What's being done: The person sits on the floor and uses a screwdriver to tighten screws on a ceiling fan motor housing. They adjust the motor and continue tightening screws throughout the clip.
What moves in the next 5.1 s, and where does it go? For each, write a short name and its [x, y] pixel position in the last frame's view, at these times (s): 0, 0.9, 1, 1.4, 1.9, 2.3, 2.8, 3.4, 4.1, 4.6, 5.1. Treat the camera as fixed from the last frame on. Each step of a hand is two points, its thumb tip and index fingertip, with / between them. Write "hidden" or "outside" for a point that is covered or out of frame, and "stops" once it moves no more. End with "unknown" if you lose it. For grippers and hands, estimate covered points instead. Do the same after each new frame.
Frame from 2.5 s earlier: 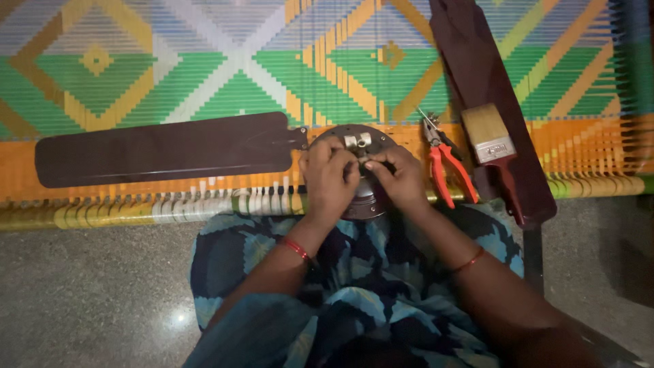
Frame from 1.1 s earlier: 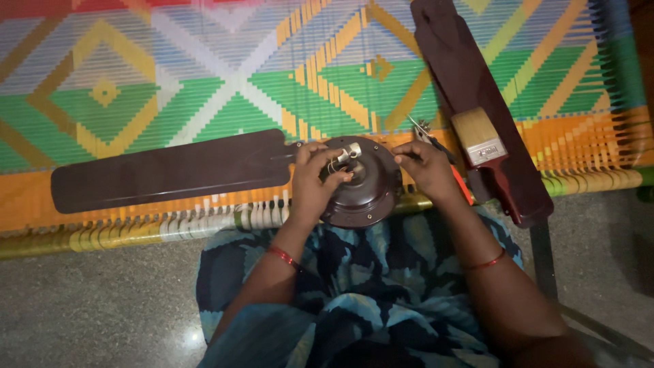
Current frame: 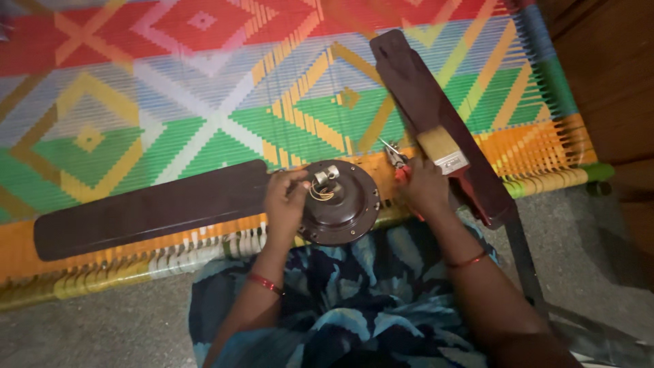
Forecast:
small metal screw: hidden hidden hidden hidden [379, 181] [365, 200] [355, 201] [342, 202] [338, 199] stops
left hand: [306, 185]/[303, 175] [314, 191]/[311, 183] [315, 190]/[312, 182] [318, 191]/[314, 179] [323, 198]/[320, 181] stops
right hand: [397, 180]/[413, 165] [372, 172]/[377, 172] [372, 173]/[376, 173] [376, 173]/[379, 174] [381, 179]/[382, 176] [374, 203]/[371, 197] [361, 205]/[359, 198] [347, 205]/[348, 199] [347, 204]/[346, 199] [345, 203]/[359, 180] [343, 202]/[356, 175]

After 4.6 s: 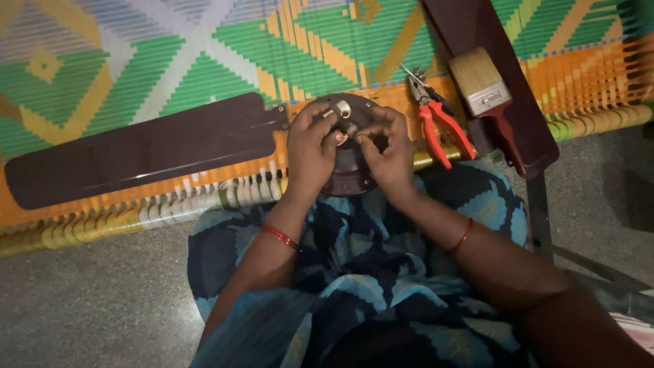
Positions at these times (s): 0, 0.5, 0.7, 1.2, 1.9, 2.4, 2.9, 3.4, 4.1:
right hand: [361, 139]/[379, 111] [359, 138]/[376, 104] [359, 137]/[377, 104] [359, 135]/[375, 106] [354, 135]/[367, 105] [353, 137]/[357, 116] [351, 137]/[354, 125] stops

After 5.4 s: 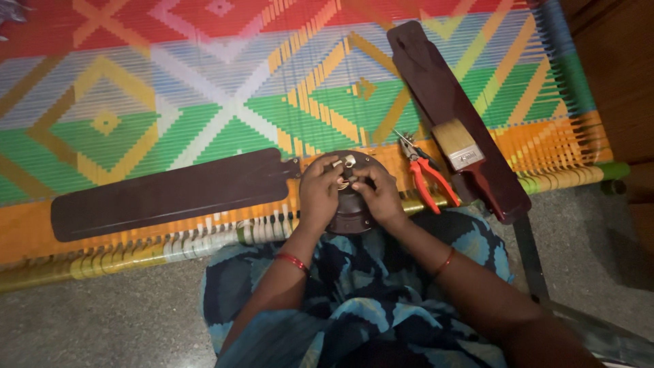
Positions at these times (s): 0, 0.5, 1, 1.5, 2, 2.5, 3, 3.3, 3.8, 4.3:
thin screwdriver with dark handle: [417, 150] [417, 150] [417, 149] [418, 145] [425, 195] [391, 208] [383, 204] [382, 205] [378, 202] [377, 202]
left hand: [337, 178]/[343, 164] [337, 178]/[344, 164] [337, 179]/[344, 165] [344, 181]/[346, 163] [352, 187]/[347, 162] [354, 189]/[348, 163] [352, 179]/[349, 166] stops
right hand: [354, 185]/[356, 174] [377, 168]/[381, 153] [424, 148]/[421, 147] [421, 147]/[420, 144] [418, 199]/[421, 190] [398, 226]/[392, 197] [391, 220]/[385, 194] [389, 218]/[382, 195] stops

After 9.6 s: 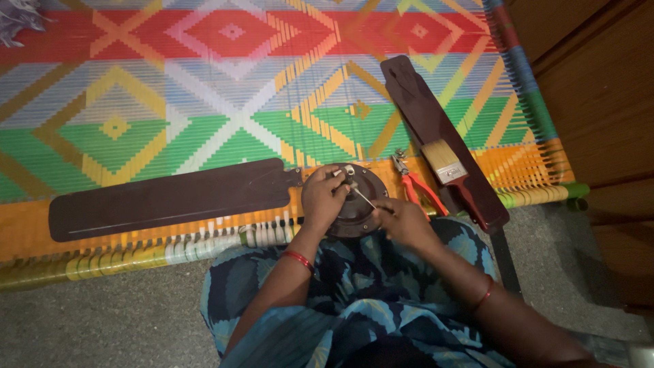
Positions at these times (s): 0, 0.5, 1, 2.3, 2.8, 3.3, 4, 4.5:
right hand: [374, 215]/[373, 204] [375, 221]/[374, 207] [380, 206]/[370, 205] [379, 229]/[378, 214] [378, 227]/[376, 210] [379, 224]/[376, 209] [378, 227]/[381, 219] [378, 218]/[377, 213]

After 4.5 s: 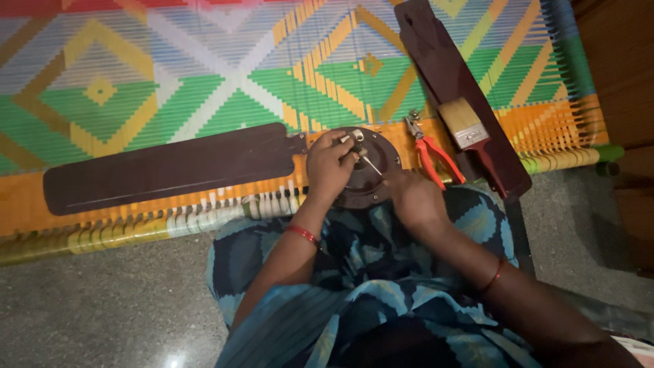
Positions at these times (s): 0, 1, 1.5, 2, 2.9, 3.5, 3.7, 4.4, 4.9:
left hand: [355, 154]/[352, 140] [359, 163]/[353, 140] [368, 165]/[353, 139] [369, 162]/[353, 136] [366, 163]/[353, 136] stops

